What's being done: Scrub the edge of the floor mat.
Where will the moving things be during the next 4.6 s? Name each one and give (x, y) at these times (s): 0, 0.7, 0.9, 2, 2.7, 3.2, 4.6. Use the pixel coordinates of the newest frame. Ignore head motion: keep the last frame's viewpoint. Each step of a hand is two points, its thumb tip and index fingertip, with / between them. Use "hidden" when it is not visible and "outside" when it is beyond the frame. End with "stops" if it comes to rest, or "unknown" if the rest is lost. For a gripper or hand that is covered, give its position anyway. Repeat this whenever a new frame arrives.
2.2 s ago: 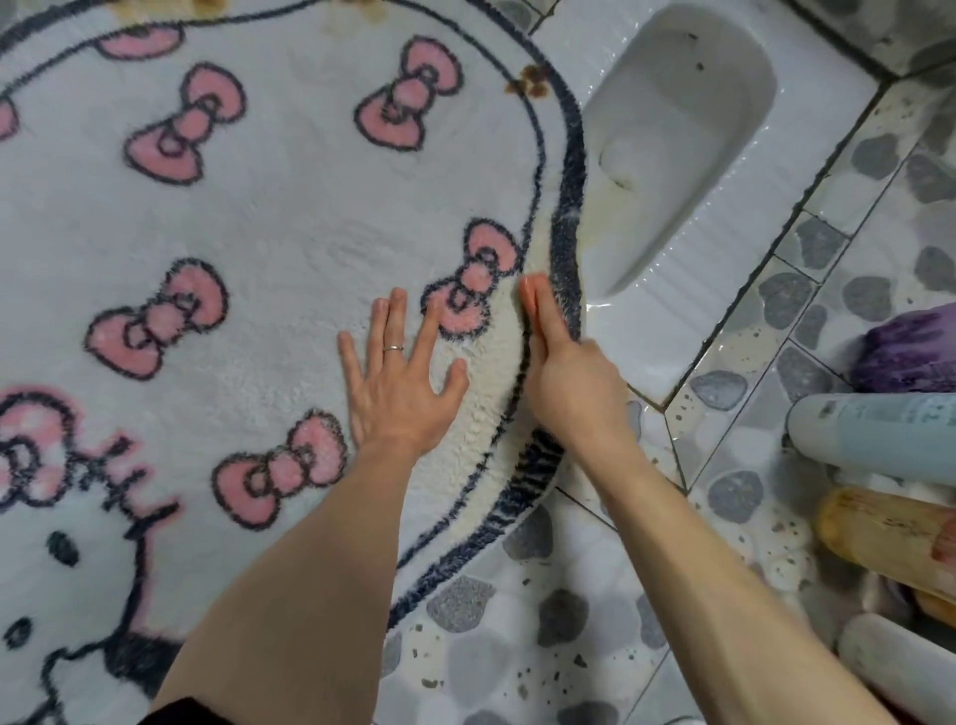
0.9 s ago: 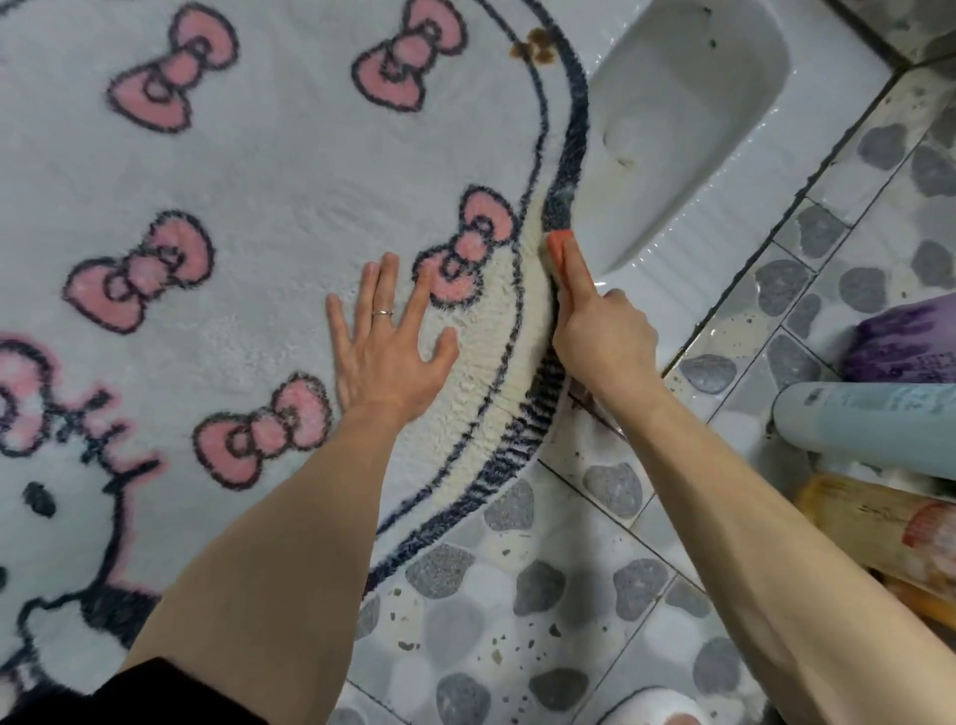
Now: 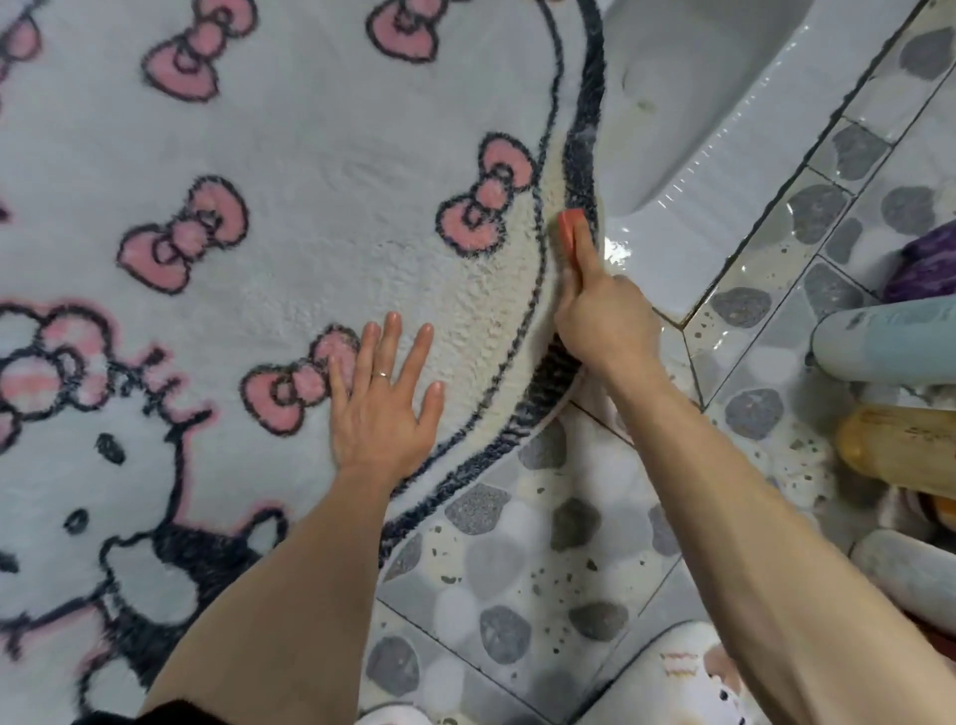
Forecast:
orange scrub brush: (597, 296) (547, 474) (578, 343) (581, 366) (566, 253) (550, 324) (316, 337)
left hand: (430, 383)/(413, 327) (431, 381)/(411, 324) (430, 381)/(412, 326) (433, 384)/(416, 327) (433, 381)/(415, 326) (434, 384)/(414, 326) (210, 482)/(181, 466)
right hand: (557, 260)/(569, 207) (482, 458)/(454, 408) (539, 321)/(542, 265) (518, 343)/(500, 287) (534, 216)/(537, 165) (518, 292)/(522, 233) (196, 344)/(253, 378)

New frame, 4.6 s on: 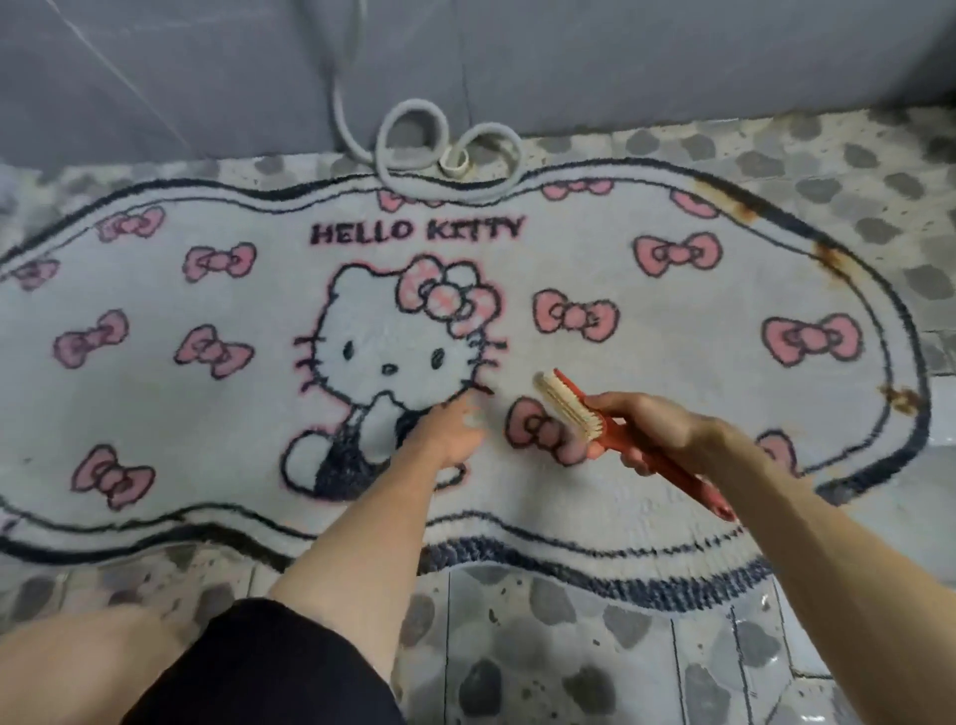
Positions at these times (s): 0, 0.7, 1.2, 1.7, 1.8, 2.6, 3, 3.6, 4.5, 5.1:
orange scrub brush: (630, 445) (513, 545) (453, 509) (452, 537) (471, 538) (449, 562) (415, 549) (468, 533) (381, 525) (304, 495)
left hand: (483, 431)/(468, 405) (339, 557)/(317, 531) (294, 516)/(285, 496) (315, 560)/(302, 508) (317, 577)/(299, 516) (317, 552)/(284, 509) (317, 554)/(277, 511) (317, 550)/(278, 507) (296, 572)/(237, 532) (287, 579)/(237, 530)
right hand: (586, 397)/(578, 426) (447, 515)/(441, 529) (399, 509)/(402, 487) (420, 544)/(399, 512) (435, 543)/(410, 511) (420, 576)/(394, 540) (382, 561)/(352, 534) (442, 552)/(407, 519) (343, 550)/(318, 528) (263, 507)/(248, 481)

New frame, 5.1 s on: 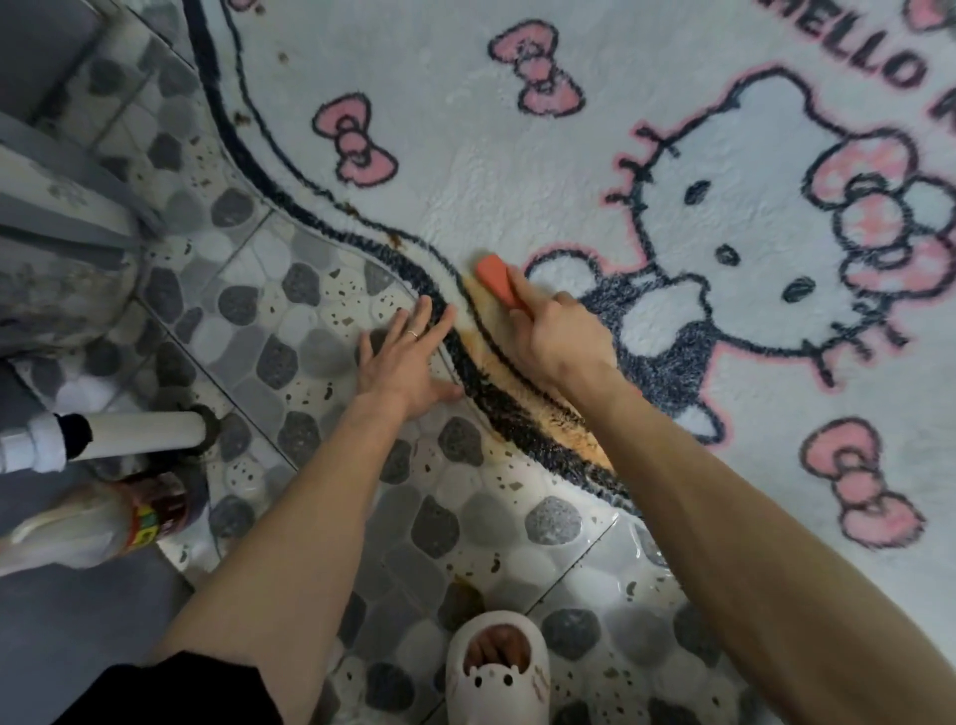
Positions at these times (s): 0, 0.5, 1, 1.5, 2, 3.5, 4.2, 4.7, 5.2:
orange scrub brush: (550, 329) (614, 439) (643, 459) (659, 412) (674, 437) (662, 472) (672, 471) (729, 501) (664, 469)
left hand: (462, 387)/(448, 301) (460, 385)/(449, 301) (479, 381)/(451, 301) (552, 487)/(535, 433) (586, 566)/(577, 517) (693, 524)/(604, 489) (696, 524)/(608, 490) (672, 522)/(601, 490) (668, 532)/(604, 489)
right hand: (505, 307)/(503, 265) (569, 418)/(558, 369) (592, 443)/(572, 391) (645, 417)/(609, 362) (662, 449)/(617, 389) (625, 477)/(576, 441) (647, 488)/(598, 452) (692, 513)/(645, 468) (636, 482)/(595, 438)

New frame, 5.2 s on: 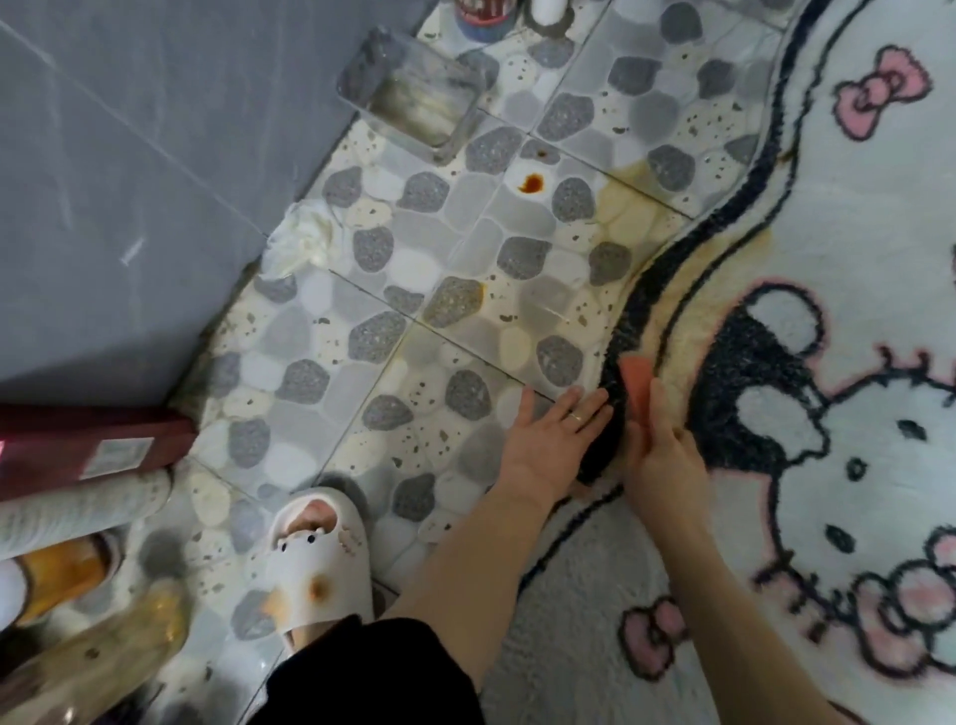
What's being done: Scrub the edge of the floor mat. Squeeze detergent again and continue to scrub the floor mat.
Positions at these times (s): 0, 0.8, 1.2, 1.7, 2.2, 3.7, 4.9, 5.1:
orange scrub brush: (654, 441) (550, 394) (328, 435) (169, 585) (153, 625) (518, 375) (517, 316) (518, 307)
light blue pump bottle: hidden hidden outside outside outside (407, 276) (468, 235) (468, 228)
left hand: (579, 464)/(605, 399) (461, 384)/(460, 345) (129, 367)/(150, 340) outside outside (393, 176)/(393, 163) (499, 85)/(510, 114) (496, 91)/(503, 111)
right hand: (634, 419)/(664, 375) (499, 354)/(523, 308) (256, 437)/(243, 367) (121, 646)/(57, 599) (112, 684)/(71, 637) (507, 298)/(485, 327) (524, 243)/(499, 238) (526, 235)/(500, 228)

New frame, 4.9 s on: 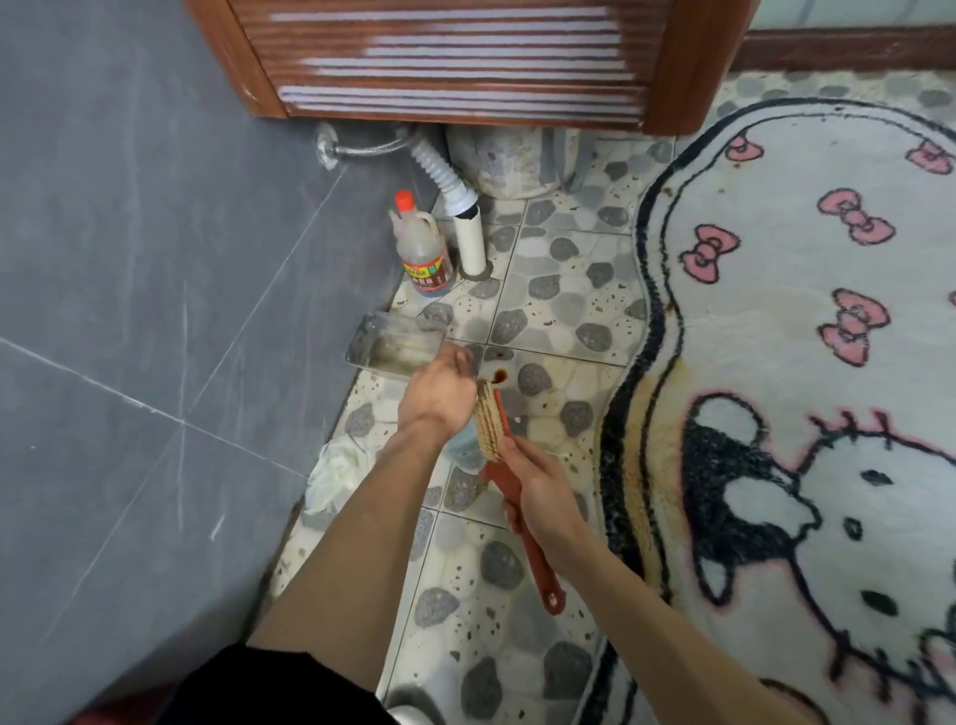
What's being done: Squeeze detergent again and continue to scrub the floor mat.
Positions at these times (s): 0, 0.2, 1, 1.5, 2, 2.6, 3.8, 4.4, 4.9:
orange scrub brush: (515, 490) (514, 484) (519, 484) (541, 478) (651, 536) (713, 545) (677, 506) (712, 615) (714, 596)
light blue pump bottle: (463, 438) (462, 432) (457, 434) (461, 429) (466, 428) (444, 394) stops
left hand: (458, 350)/(469, 358) (456, 352)/(464, 356) (458, 355)/(470, 361) (463, 363)/(462, 356) (474, 383)/(479, 355) (508, 356)/(510, 345) (627, 567)/(602, 472) stops
right hand: (504, 439)/(486, 438) (503, 434)/(484, 433) (502, 433)/(484, 438) (520, 430)/(501, 441) (637, 478)/(628, 477) (681, 494)/(682, 475) (652, 502)/(649, 453) (670, 596)/(649, 535) (666, 575)/(654, 524)

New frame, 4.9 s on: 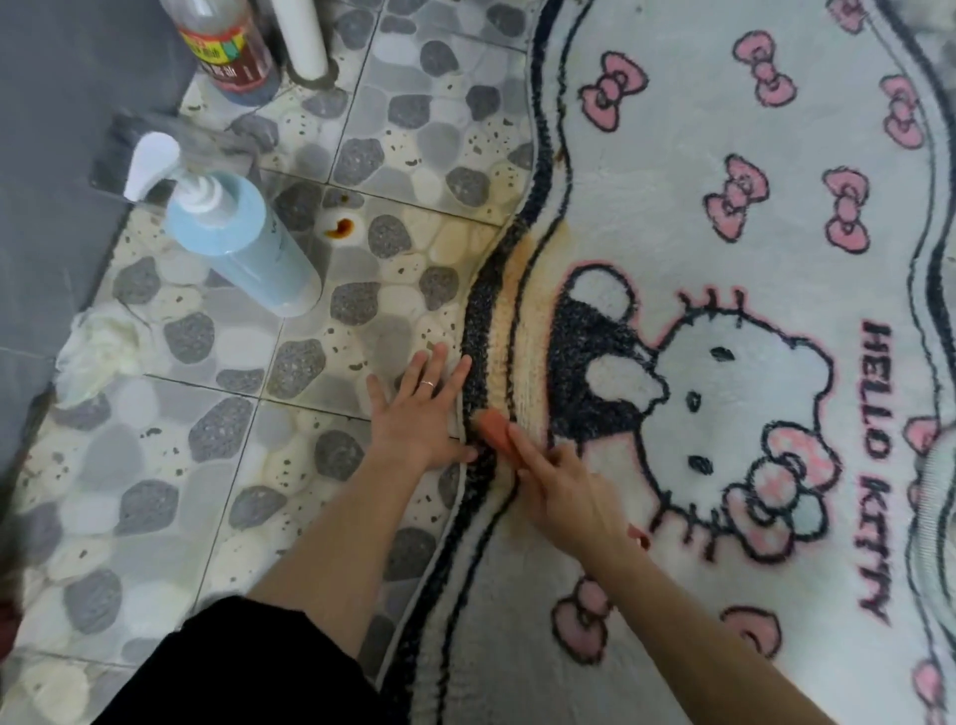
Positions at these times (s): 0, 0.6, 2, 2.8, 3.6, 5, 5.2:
orange scrub brush: (559, 477) (561, 456) (534, 425) (544, 302) (619, 222) (519, 401) (590, 340)
left hand: (480, 448)/(463, 351) (474, 447)/(461, 370) (473, 406)/(452, 318) (470, 404)/(448, 316) (466, 406)/(449, 315) (467, 412)/(424, 341) (463, 446)/(407, 361)
right hand: (516, 459)/(509, 407) (540, 438)/(550, 393) (506, 416)/(502, 369) (521, 283)/(536, 237) (598, 212)/(623, 173) (490, 395)/(485, 344) (572, 329)/(592, 284)

